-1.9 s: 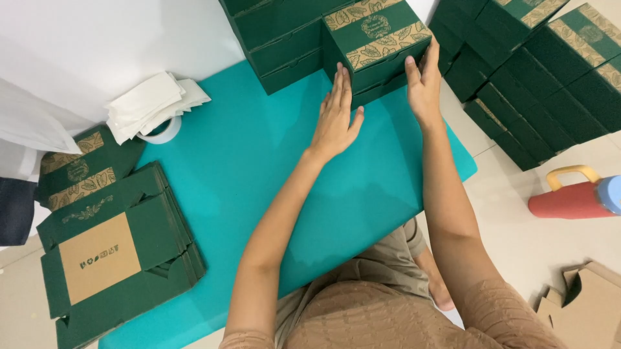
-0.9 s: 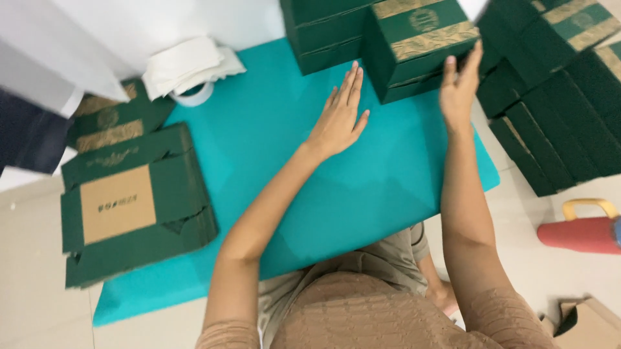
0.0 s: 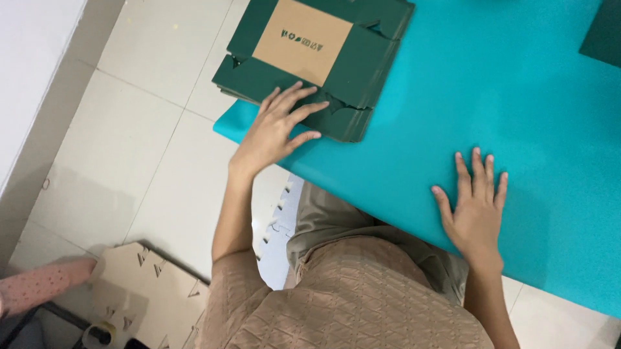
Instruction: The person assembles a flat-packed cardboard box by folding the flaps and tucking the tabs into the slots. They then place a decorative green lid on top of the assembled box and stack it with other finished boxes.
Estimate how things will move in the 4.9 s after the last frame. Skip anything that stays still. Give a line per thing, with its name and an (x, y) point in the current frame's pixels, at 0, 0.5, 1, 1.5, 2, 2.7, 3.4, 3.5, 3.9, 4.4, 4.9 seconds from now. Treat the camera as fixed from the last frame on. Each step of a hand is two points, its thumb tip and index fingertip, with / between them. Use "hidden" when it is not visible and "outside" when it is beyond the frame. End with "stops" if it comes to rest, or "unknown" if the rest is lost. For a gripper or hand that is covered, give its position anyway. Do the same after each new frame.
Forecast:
green and brown cardboard box blank: (315, 19) (315, 19) (315, 19) (315, 19) (315, 19) (282, 3) (417, 48) (459, 75) (480, 125) (465, 144) (475, 132)
left hand: (319, 136)/(326, 105) (303, 134)/(337, 100) (305, 130)/(332, 106) (301, 129)/(330, 91) (276, 99)/(318, 63) (229, 47)/(279, 24) (347, 161)/(346, 154) (374, 173)/(372, 154) (421, 216)/(419, 196) (421, 255)/(432, 246) (401, 223)/(435, 190)
right hand: (436, 189)/(459, 155) (432, 191)/(457, 156) (434, 191)/(458, 156) (435, 189)/(458, 155) (436, 187)/(458, 152) (434, 183)/(457, 149) (503, 194)/(496, 165) (565, 208)/(527, 163) (533, 206)/(560, 176) (535, 194)/(576, 168) (445, 251)/(468, 197)

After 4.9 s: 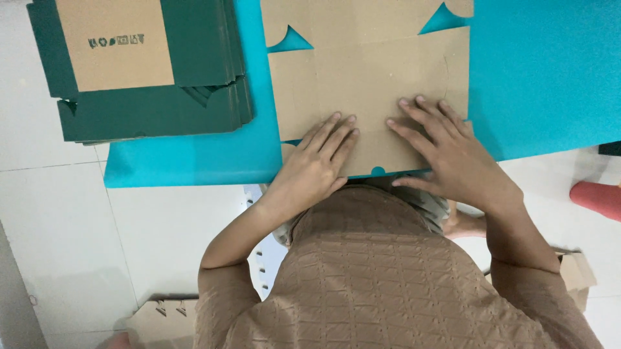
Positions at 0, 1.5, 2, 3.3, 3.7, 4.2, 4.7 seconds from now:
green and brown cardboard box blank: (367, 44) (356, 37) (360, 36) (361, 58) (358, 37) (359, 7) (358, 7)
left hand: (347, 177)/(357, 130) (338, 133)/(335, 103) (349, 151)/(349, 113) (339, 162)/(347, 133) (325, 78)/(334, 75) outside (331, 28)/outside
right hand: (395, 187)/(389, 123) (398, 123)/(409, 89) (377, 155)/(371, 119) (393, 153)/(373, 131) (421, 74)/(418, 77) outside (382, 21)/outside

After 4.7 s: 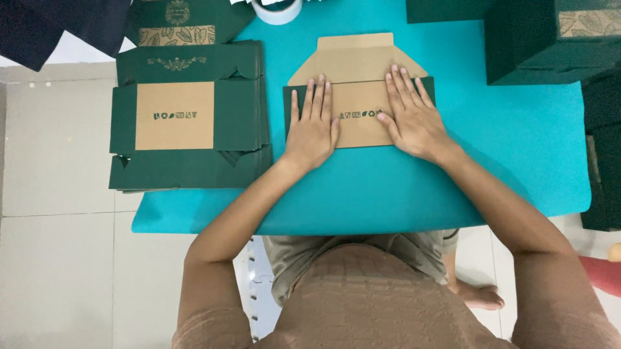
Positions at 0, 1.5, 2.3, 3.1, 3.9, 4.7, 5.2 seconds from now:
green and brown cardboard box blank: (360, 104) (355, 112) (357, 117) (357, 118) (354, 119) (350, 114) (352, 120)
left hand: (339, 117)/(330, 84) (361, 129)/(358, 88) (379, 132)/(372, 87) (381, 133)/(372, 88) (381, 133)/(372, 90) (379, 138)/(382, 137) (304, 124)/(300, 131)
right hand: (378, 114)/(389, 74) (366, 163)/(385, 128) (415, 109)/(411, 77) (403, 128)/(405, 96) (393, 167)/(406, 125) (401, 141)/(411, 137) (434, 131)/(430, 124)

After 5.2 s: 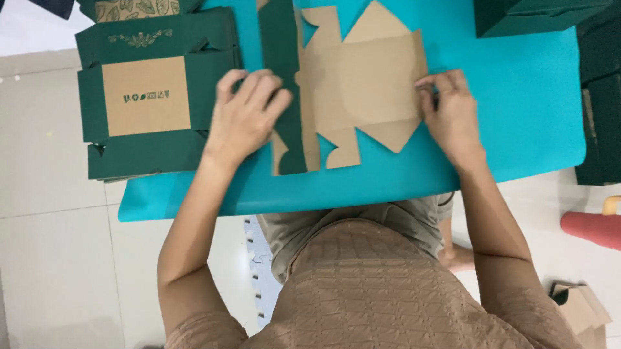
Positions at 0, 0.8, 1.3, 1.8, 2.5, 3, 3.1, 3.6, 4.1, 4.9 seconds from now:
green and brown cardboard box blank: (335, 87) (344, 78) stops
left hand: (281, 94)/(279, 103) (310, 119)/(327, 104) (358, 123)/(370, 85) (361, 118)/(372, 82) (359, 119)/(370, 82) (360, 118)/(370, 81) (359, 118)/(370, 81) (365, 131)/(370, 82) (348, 108)/(348, 82) (363, 154)/(355, 116)
right hand: (425, 94)/(421, 87) (441, 92)/(430, 81) (417, 119)/(423, 101) (413, 103)/(407, 99) (392, 144)/(405, 112) (388, 142)/(393, 112) (383, 146)/(393, 111) (376, 148)/(374, 117) (378, 149)/(388, 113) (378, 140)/(365, 117)

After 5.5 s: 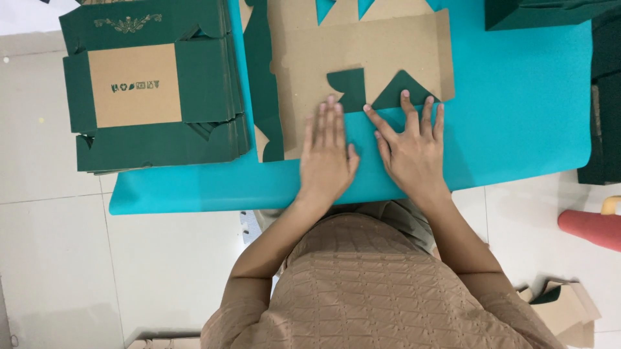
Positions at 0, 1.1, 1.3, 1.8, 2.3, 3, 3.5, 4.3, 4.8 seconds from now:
green and brown cardboard box blank: (343, 68) (361, 72) (360, 72) (359, 73) (361, 71) (361, 76) (363, 73) stops
left hand: (353, 146)/(340, 107) (307, 148)/(287, 122) (300, 108)/(273, 89) (349, 156)/(334, 119) (345, 152)/(321, 115) (303, 183)/(286, 125) (256, 134)/(241, 114) (309, 163)/(277, 122) (299, 154)/(260, 120)
right hand: (375, 130)/(363, 107) (390, 132)/(397, 117) (360, 147)/(357, 116) (365, 137)/(350, 117) (373, 134)/(351, 117) (377, 139)/(352, 123) (378, 140)/(353, 124) (382, 145)/(359, 123) (381, 142)/(358, 120)

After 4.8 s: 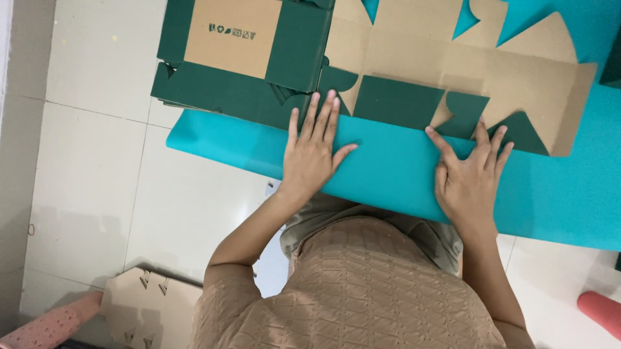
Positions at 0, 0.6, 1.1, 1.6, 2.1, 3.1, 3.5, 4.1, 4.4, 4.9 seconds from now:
green and brown cardboard box blank: (462, 83) (461, 87) (457, 78) (474, 79) (470, 67) (462, 115) (455, 103) (436, 67) (442, 67) (445, 68)
left hand: (359, 145)/(337, 100) (354, 137)/(326, 99) (343, 123)/(306, 82) (382, 107)/(354, 57) (511, 140)/(503, 109) (391, 115)/(399, 108) (379, 47)/(387, 54) (273, 40)/(311, 2) (337, 118)/(343, 79) (338, 86)/(339, 41)
right hand: (447, 158)/(432, 130) (445, 155)/(428, 131) (534, 145)/(574, 135) (546, 155)/(595, 147) (479, 138)/(527, 107) (484, 163)/(488, 172) (432, 164)/(440, 162) (407, 122)/(404, 117) (383, 143)/(409, 118) (387, 95)/(393, 83)

